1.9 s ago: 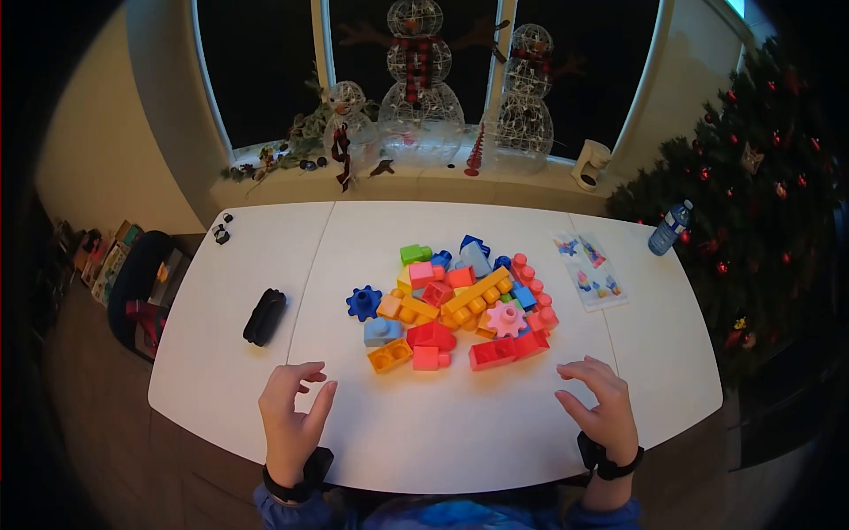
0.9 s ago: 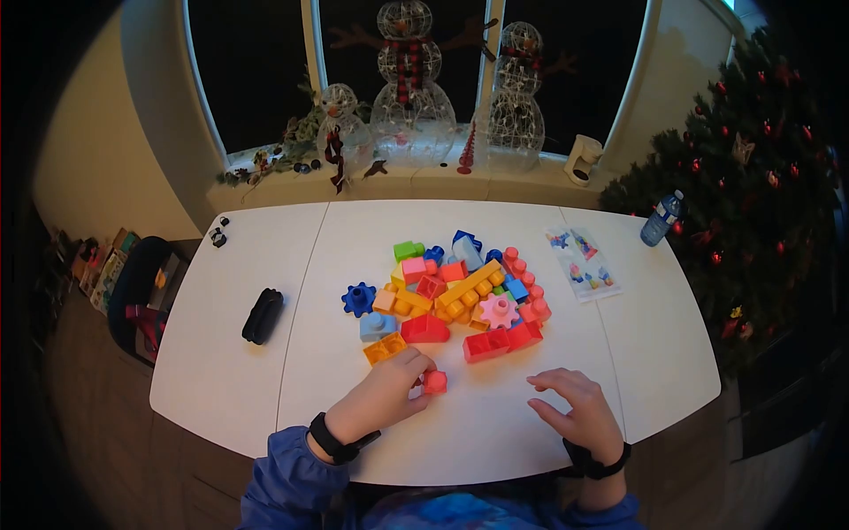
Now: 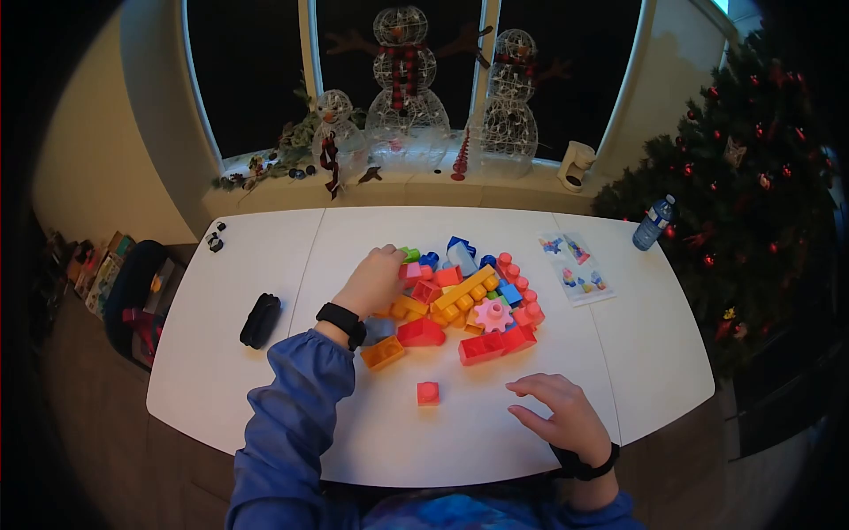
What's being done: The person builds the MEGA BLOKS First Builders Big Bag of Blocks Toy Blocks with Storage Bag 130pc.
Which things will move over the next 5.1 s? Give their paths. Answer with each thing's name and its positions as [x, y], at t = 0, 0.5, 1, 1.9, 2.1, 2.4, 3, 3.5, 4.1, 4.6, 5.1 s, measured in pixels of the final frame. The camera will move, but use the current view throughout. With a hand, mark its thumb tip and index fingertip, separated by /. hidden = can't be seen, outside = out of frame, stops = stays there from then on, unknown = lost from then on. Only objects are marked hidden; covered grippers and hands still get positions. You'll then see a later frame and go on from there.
pink one-stud block: [414, 272] [463, 346] [458, 391] [448, 394] stops
pink one-stud block: [426, 291] [426, 291] [426, 291] [434, 293] [436, 293] [437, 300] [483, 373] [469, 393] stops
pink one-stud block: [447, 276] [447, 276] [447, 276] [447, 276] [447, 276] [447, 276] [447, 276] [447, 276] [447, 276] [441, 276] [442, 251]
left hand: [403, 280]/[406, 262] [446, 365]/[446, 333] [426, 405]/[428, 380] [425, 304]/[430, 284] [426, 299]/[431, 282] [423, 316]/[425, 292] [441, 403]/[441, 363] [435, 409]/[437, 387] [431, 404]/[426, 375] [414, 405]/[408, 383] [406, 402]/[396, 378]
right hand: [512, 411]/[512, 390] [493, 386]/[498, 338] [460, 404]/[461, 380] [460, 399]/[466, 379] [461, 401]/[466, 381] [474, 385]/[477, 351] [488, 391]/[485, 361] [468, 405]/[468, 387] [480, 358]/[487, 331] [444, 279]/[442, 266] [447, 264]/[439, 237]

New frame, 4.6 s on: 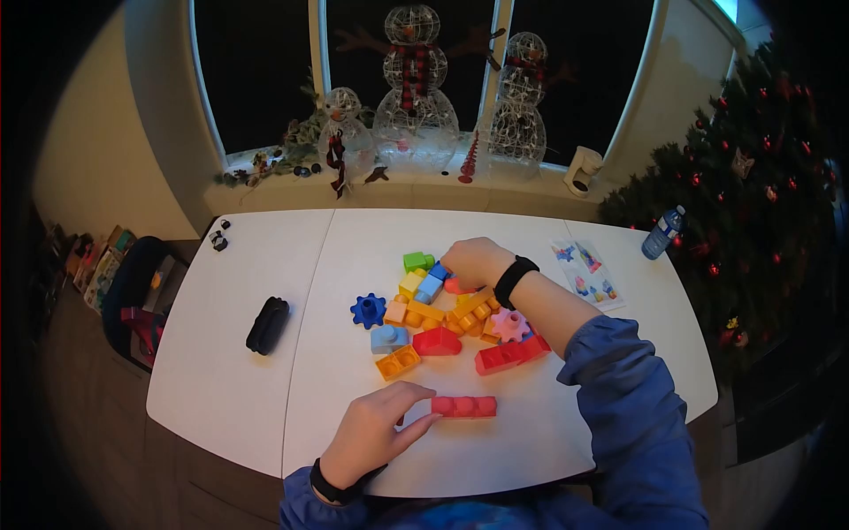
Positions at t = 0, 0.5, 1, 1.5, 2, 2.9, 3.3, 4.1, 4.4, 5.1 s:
pink one-stud block: [458, 284] [462, 259] [517, 399] stops
red sloped block: [436, 342] [436, 342] [436, 342] [436, 342] [444, 341] [469, 391] [449, 433] [437, 425] stops
red two-stud block: [500, 358] [500, 358] [500, 358] [500, 358] [500, 358] [500, 358] [500, 358] [492, 363] [483, 363] [500, 422]
left hand: [436, 419]/[431, 396] [427, 415]/[418, 391] [449, 423]/[447, 392] [453, 417]/[454, 395] [453, 380]/[446, 350] [459, 421]/[467, 399] [445, 459]/[441, 419] [452, 438]/[449, 382] [451, 438]/[452, 389] [454, 438]/[457, 390]
right hand: [461, 286]/[458, 273] [467, 272]/[458, 245] [529, 410]/[527, 389] [499, 416]/[501, 395] [502, 414]/[502, 380] [494, 397]/[493, 378] [472, 445]/[465, 432] [502, 373]/[497, 357] [486, 376]/[476, 349] [511, 435]/[515, 406]

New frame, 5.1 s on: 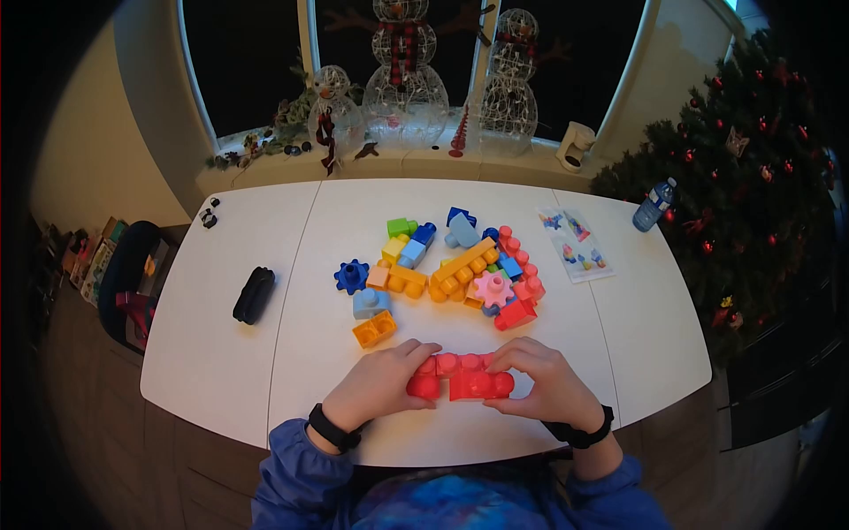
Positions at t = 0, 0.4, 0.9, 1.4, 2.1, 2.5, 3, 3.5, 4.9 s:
red two-stud block: [479, 384] [461, 390] [464, 386] stops
red sloped block: [516, 314] [516, 314] [512, 317] [512, 320] [486, 359] [513, 360] [506, 385] [503, 382] [505, 377]
left hand: [435, 403]/[437, 353] [433, 405]/[436, 356] [439, 401]/[436, 355] [447, 384]/[443, 336] [469, 381]/[470, 353] [462, 398]/[454, 325] [429, 403]/[426, 343] [429, 401]/[430, 349] [417, 374]/[413, 340]
right hand: [492, 400]/[494, 369] [471, 407]/[473, 382] [515, 338]/[516, 308] [521, 324]/[515, 301] [494, 354]/[484, 334] [515, 377]/[513, 343] [514, 402]/[514, 376] [503, 398]/[495, 351] [493, 260]/[480, 248]

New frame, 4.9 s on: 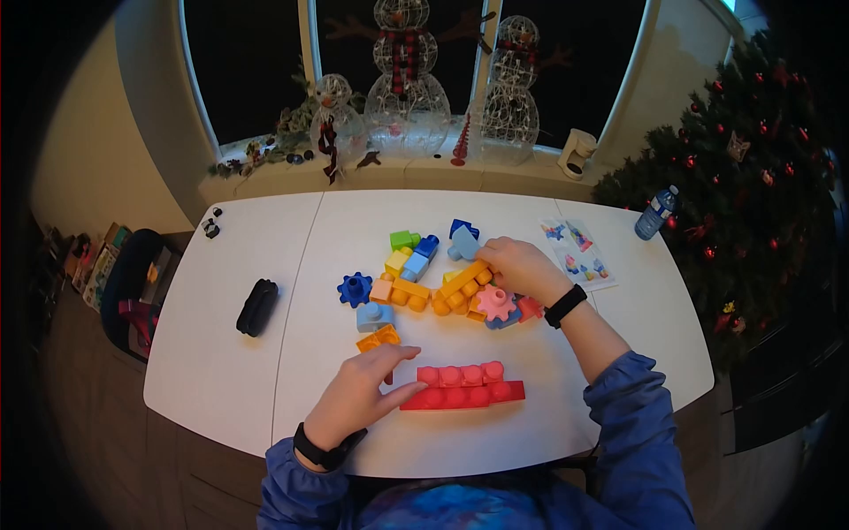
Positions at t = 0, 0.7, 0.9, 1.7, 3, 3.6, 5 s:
long orange four-stud block: [466, 282] [474, 349] [472, 362] [464, 371] stops
long pink four-stud block: [522, 265] [522, 265] [522, 265] [522, 265] [523, 262] [489, 353] [470, 396]
left hand: [421, 388]/[417, 355] [432, 368]/[437, 335] [433, 382]/[431, 356] [429, 385]/[427, 365] [426, 388]/[423, 362] [416, 383]/[414, 344] [434, 413]/[435, 381]
right hand: [496, 273]/[483, 261] [511, 359]/[497, 329] [506, 366]/[500, 346] [494, 373]/[490, 359] [532, 286]/[543, 279] [528, 367]/[525, 343] [507, 406]/[509, 376]

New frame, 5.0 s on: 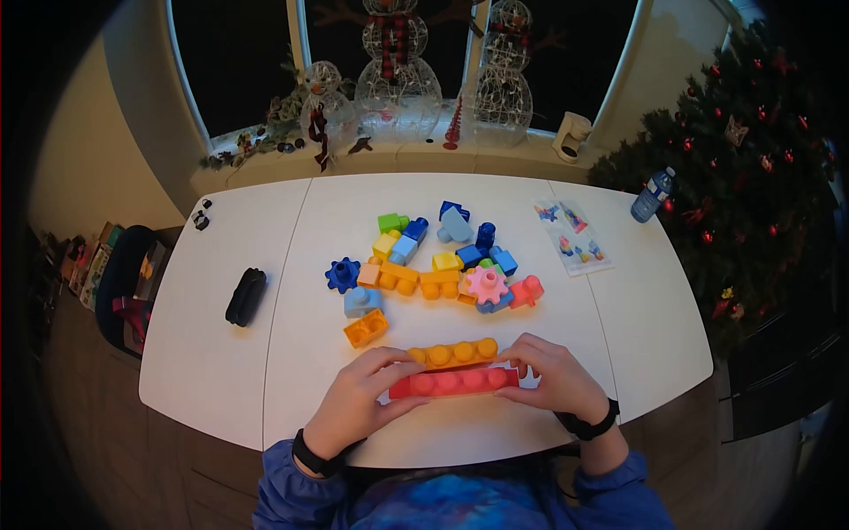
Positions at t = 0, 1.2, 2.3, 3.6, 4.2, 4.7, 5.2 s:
long orange four-stud block: [454, 354] [456, 355] [454, 356] [455, 356] [453, 356] [449, 355] [477, 356]
orange one-stud block: [369, 273] [369, 273] [369, 273] [412, 347] stops
orange two-stud block: [366, 327] [366, 327] [366, 327] hidden [369, 329] [368, 310] [445, 326]
left hand: [422, 400]/[422, 367] [420, 399]/[418, 346] [413, 387]/[406, 339] [402, 369]/[405, 335] [381, 355]/[378, 320] [366, 328]/[358, 302] [432, 342]/[423, 300]
right hand: [499, 393]/[500, 362] [494, 390]/[493, 346] [493, 390]/[492, 346] [490, 390]/[490, 345] [489, 389]/[489, 347] [486, 391]/[483, 341] [451, 360]/[472, 289]

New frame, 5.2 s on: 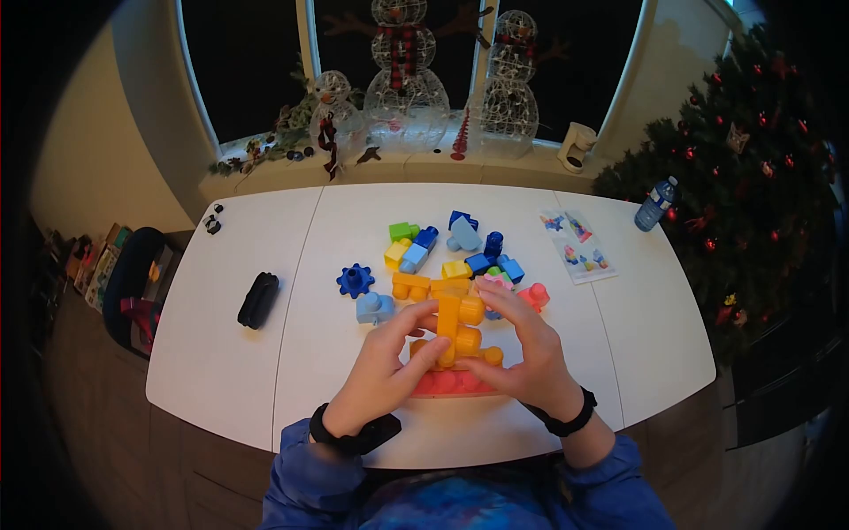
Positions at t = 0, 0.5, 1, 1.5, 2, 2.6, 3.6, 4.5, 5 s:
long pink four-stud block: [455, 383] [426, 381] [423, 381] [466, 380] [466, 380] [467, 380] [424, 380] stops
orange two-stud block: [458, 327] [456, 363] [447, 369] stops
orange two-stud block: [450, 286] [450, 286] [450, 286] [450, 286] [438, 291] [441, 300] [472, 368] stops
left hand: [444, 343]/[436, 304] [434, 404]/[431, 329] [432, 397]/[426, 333] [436, 397]/[428, 328] [437, 396]/[433, 343] stops
right hand: [462, 361]/[483, 292] [460, 393]/[454, 334] [446, 397]/[437, 335] [461, 346]/[447, 295] [440, 297]/[435, 280] [448, 314]/[433, 290] [467, 354]/[471, 348] [476, 312]/[475, 293] [468, 310]/[467, 295]

